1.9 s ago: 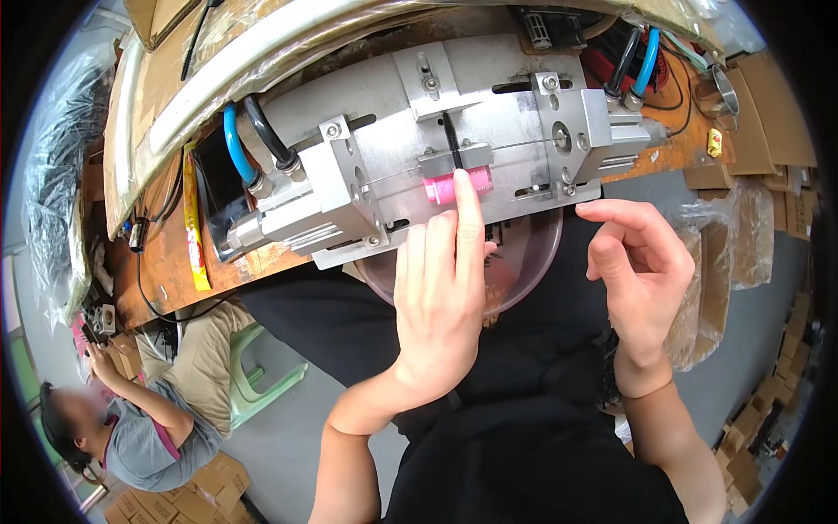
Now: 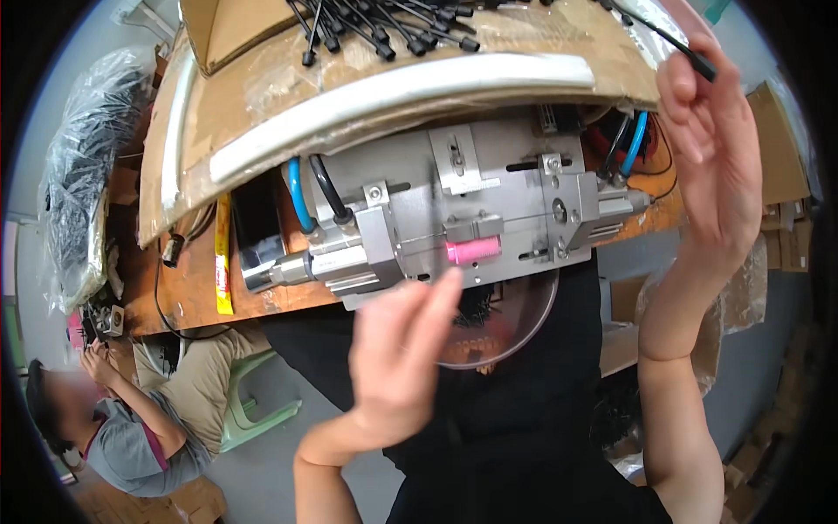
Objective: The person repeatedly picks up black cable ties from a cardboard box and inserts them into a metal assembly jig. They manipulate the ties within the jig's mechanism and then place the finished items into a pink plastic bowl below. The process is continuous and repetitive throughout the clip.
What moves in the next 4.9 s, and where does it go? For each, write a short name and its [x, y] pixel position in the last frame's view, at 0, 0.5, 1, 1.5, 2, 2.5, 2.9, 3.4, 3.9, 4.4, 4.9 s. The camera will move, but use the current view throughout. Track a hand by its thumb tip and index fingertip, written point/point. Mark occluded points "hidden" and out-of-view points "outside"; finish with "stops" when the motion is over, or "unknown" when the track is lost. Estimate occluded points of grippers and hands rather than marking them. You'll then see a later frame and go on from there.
black cable tie: [439, 229] [478, 233] hidden hidden hidden hidden hidden hidden hidden hidden hidden
black cable tie: [661, 33] [664, 106] [477, 244] hidden hidden hidden hidden hidden hidden hidden hidden
black cable tie: hidden hidden hidden [321, 31] [429, 215] [469, 237] hidden hidden hidden hidden hidden
black cable tie: hidden hidden hidden hidden hidden [615, 136] [480, 242] hidden hidden hidden hidden
black cable tie: hidden hidden hidden hidden hidden hidden hidden hidden outside [471, 238] hidden
black cable tie: hidden hidden hidden hidden hidden hidden hidden hidden hidden [694, 34] [532, 237]
left hand: [424, 310]/[436, 264] [475, 301]/[482, 237] [448, 335]/[435, 266] [313, 57]/[311, 30] [436, 296]/[430, 222] [477, 299]/[471, 242] [462, 331]/[446, 266] [387, 49]/[384, 34] [260, 5]/outside [471, 307]/[475, 248] [475, 247]/[481, 174]
right hand: [716, 66]/[657, 27] [676, 205]/[672, 143] [492, 300]/[479, 251] [469, 35]/[473, 4] outside [586, 242]/[612, 168] [488, 301]/[482, 244] [478, 17]/outside unknown

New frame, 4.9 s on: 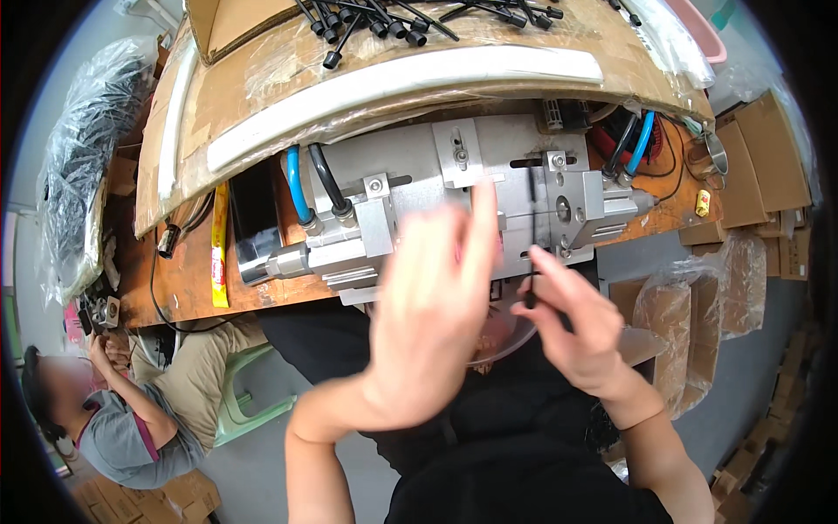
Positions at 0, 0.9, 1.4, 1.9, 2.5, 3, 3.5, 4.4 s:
black cable tie: [533, 236] [482, 242] [482, 242] hidden hidden hidden hidden hidden
black cable tie: hidden hidden [236, 7] [479, 231] hidden hidden hidden hidden
black cable tie: hidden hidden hidden [717, 30] [472, 243] [480, 241] hidden hidden
black cable tie: [344, 39] [344, 39] [344, 39] [344, 39] [344, 39] [344, 39] [305, 54] [472, 233]
black cable tie: hidden hidden hidden hidden hidden hidden [502, 1] [636, 114]
left hand: [473, 246]/[481, 170] outside [278, 65]/outside [476, 297]/[483, 237] [463, 331]/[450, 264] [459, 328]/[443, 261] [323, 69]/[332, 56] [470, 299]/[476, 235]
right hand: [523, 302]/[534, 252] [575, 13]/outside unknown

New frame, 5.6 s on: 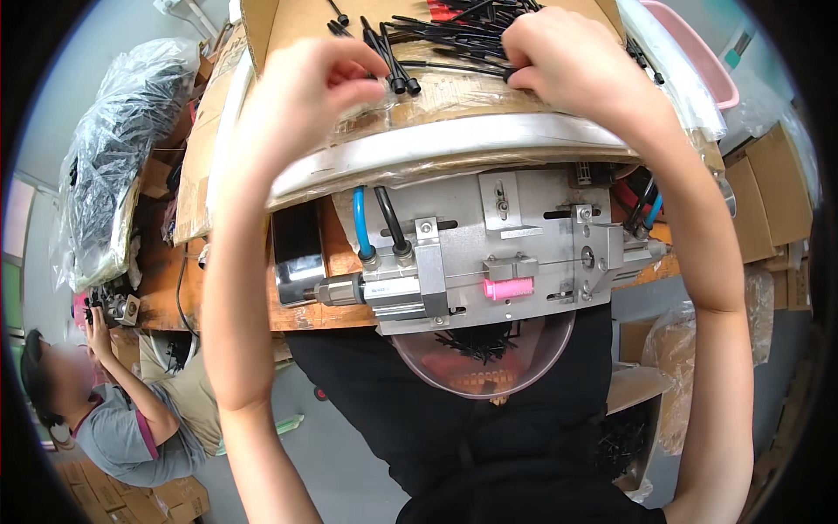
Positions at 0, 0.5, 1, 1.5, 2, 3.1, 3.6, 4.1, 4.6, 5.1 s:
black cable tie: hidden [427, 177] [509, 275] [508, 273] hidden hidden hidden hidden hidden hidden
black cable tie: [458, 68] [549, 89] [691, 159] [513, 285] [513, 283] hidden hidden hidden hidden hidden
black cable tie: hidden hidden hidden hidden hidden hidden [565, 305] [516, 282] hidden hidden
black cable tie: hidden hidden hidden hidden hidden [390, 63] [390, 63] [390, 63] [347, 95] [512, 278]
left hand: [372, 85]/[373, 64] [461, 266]/[465, 194] [497, 335]/[514, 278] [477, 387]/[499, 330] [362, 171]/[376, 132] [509, 339]/[511, 288] [507, 348]/[501, 290] [437, 263]/[438, 185] [354, 148]/[356, 116] [496, 341]/[511, 283]
right hand: [517, 74]/[528, 62] [649, 33]/[619, 16] [672, 258]/[679, 202] [515, 337]/[518, 290] [509, 337]/[513, 290] outside [563, 331]/[566, 294] [534, 330]/[528, 281] [567, 47]/[561, 37] [699, 50]/[680, 40]

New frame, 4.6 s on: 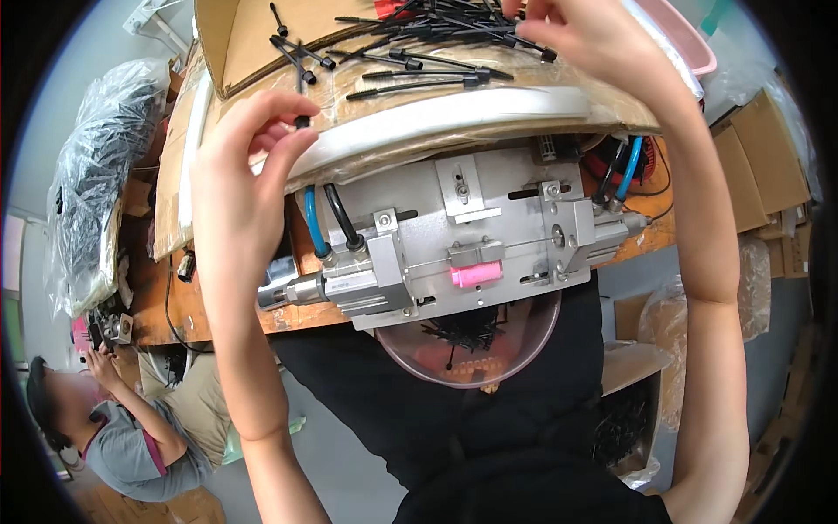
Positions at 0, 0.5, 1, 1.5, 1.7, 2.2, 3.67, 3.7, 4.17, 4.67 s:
black cable tie: [300, 92] [489, 261] [492, 266] hidden hidden hidden hidden hidden hidden hidden
black cable tie: hidden hidden [516, 271] [487, 265] [483, 270] [483, 270] hidden hidden hidden hidden
black cable tie: [412, 85] [412, 85] [412, 85] [434, 85] [443, 85] [394, 225] hidden hidden hidden hidden
black cable tie: [292, 59] [292, 59] [292, 59] [292, 59] [292, 59] [292, 59] [292, 59] [292, 59] [313, 73] [385, 171]
left hand: [312, 143]/[311, 111] [478, 327]/[486, 266] [481, 174]/[487, 114] [504, 86]/[462, 70] [473, 96]/[440, 77] [420, 308]/[431, 270] [420, 118]/[407, 85] [420, 94]/[404, 65] [305, 76]/[315, 76] [394, 246]/[378, 160]
right hand: [527, 20]/[522, 11] [664, 4]/outside [516, 327]/[518, 279] [494, 323]/[489, 274] [556, 235]/[555, 202] [501, 45]/[495, 40] [541, 186]/[533, 147] [536, 139]/[527, 102] [440, 53]/[451, 40] outside

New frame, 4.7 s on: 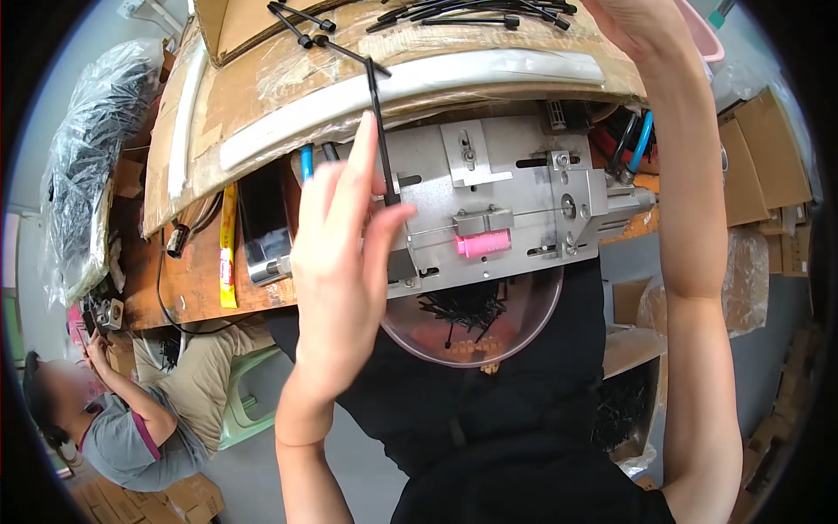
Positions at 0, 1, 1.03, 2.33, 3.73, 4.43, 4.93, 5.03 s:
black cable tie: [381, 131] [488, 240] [490, 240] hidden hidden hidden hidden hidden
black cable tie: [351, 55] [351, 55] [351, 55] [484, 228] hidden hidden hidden hidden
black cable tie: [304, 16] [304, 16] [304, 16] [304, 16] [314, 44] [484, 232] [482, 216] [491, 232]
black cable tie: hidden hidden hidden hidden hidden hidden [666, 89] [571, 249]
left hand: [390, 213]/[374, 122] [481, 317]/[482, 247] [480, 322]/[482, 253] [487, 299]/[488, 238] [322, 47]/[315, 37] [480, 299]/[486, 238] [459, 281]/[477, 213] [375, 172]/[399, 102]
right hand: outside [537, 292]/[547, 243] [528, 297]/[533, 248] outside [482, 1]/outside outside [647, 176]/[646, 109] [554, 283]/[573, 221]

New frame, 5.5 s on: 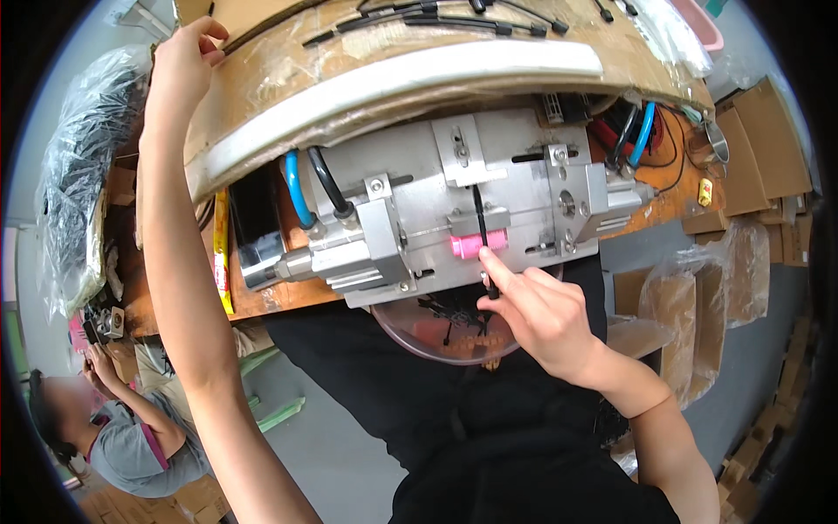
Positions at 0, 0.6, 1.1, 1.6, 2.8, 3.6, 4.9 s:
black cable tie: [209, 18] [200, 38] [302, 98] [473, 231] hidden hidden hidden
black cable tie: hidden [371, 27] [485, 49] [647, 134] hidden hidden hidden
black cable tie: hidden hidden hidden hidden [228, 43] [254, 83] [476, 229]
left hand: [212, 55]/[220, 31] [205, 64]/[207, 44] [416, 295]/[412, 231] [473, 301]/[478, 234] [260, 47]/[273, 51] [251, 145]/[248, 98] [477, 299]/[480, 240]
right hand: [492, 299]/[486, 251] [421, 11]/[427, 7] outside [626, 220]/[642, 155] [346, 49]/[345, 9] outside [585, 173]/[559, 157]

